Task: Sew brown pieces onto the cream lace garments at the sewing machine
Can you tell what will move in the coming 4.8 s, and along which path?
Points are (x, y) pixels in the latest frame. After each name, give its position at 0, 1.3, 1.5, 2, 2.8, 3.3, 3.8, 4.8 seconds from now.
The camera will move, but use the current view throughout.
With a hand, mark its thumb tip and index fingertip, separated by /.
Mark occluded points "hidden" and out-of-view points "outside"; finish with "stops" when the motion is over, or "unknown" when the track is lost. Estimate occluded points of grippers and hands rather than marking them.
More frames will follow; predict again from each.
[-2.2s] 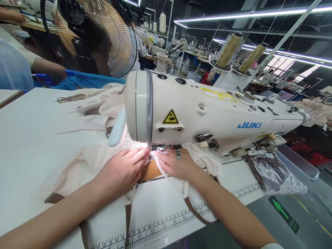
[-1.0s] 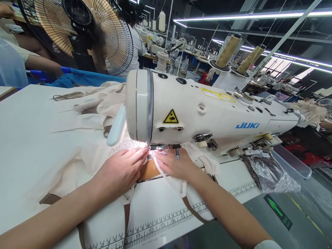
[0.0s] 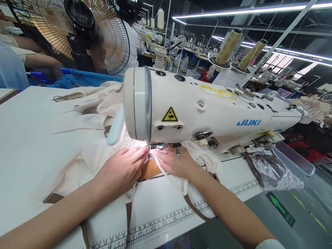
right hand: (160, 157)/(154, 152) (160, 157)/(153, 152) (161, 157)/(153, 152) (160, 157)/(152, 151) (158, 155)/(156, 153) (160, 157)/(156, 153) (163, 156)/(159, 157) (159, 150)/(155, 150)

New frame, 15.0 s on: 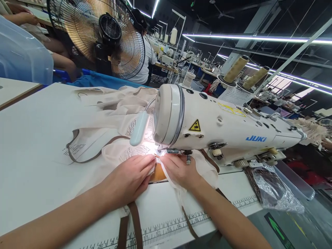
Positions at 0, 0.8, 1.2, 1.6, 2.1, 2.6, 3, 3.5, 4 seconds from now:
left hand: (147, 173)/(157, 167) (149, 172)/(160, 163) (150, 172)/(162, 163) (152, 173)/(161, 164) (150, 173)/(158, 164) (151, 173)/(159, 162) (150, 173)/(158, 163) (151, 165)/(155, 159) (154, 168)/(158, 160)
right hand: (170, 160)/(163, 163) (170, 157)/(166, 165) (168, 157)/(167, 164) (172, 158)/(166, 163) (162, 167)/(161, 162) (164, 167)/(161, 162) (164, 168)/(162, 163) (166, 161)/(161, 156) (168, 155)/(164, 154)

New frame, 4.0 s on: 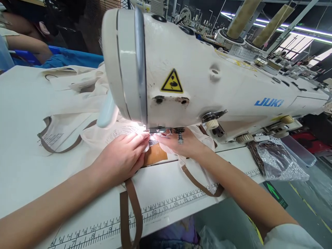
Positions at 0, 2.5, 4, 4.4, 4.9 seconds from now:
right hand: (162, 137)/(158, 136) (165, 140)/(155, 139) (164, 140)/(155, 139) (162, 143)/(155, 139) (160, 145)/(156, 139)

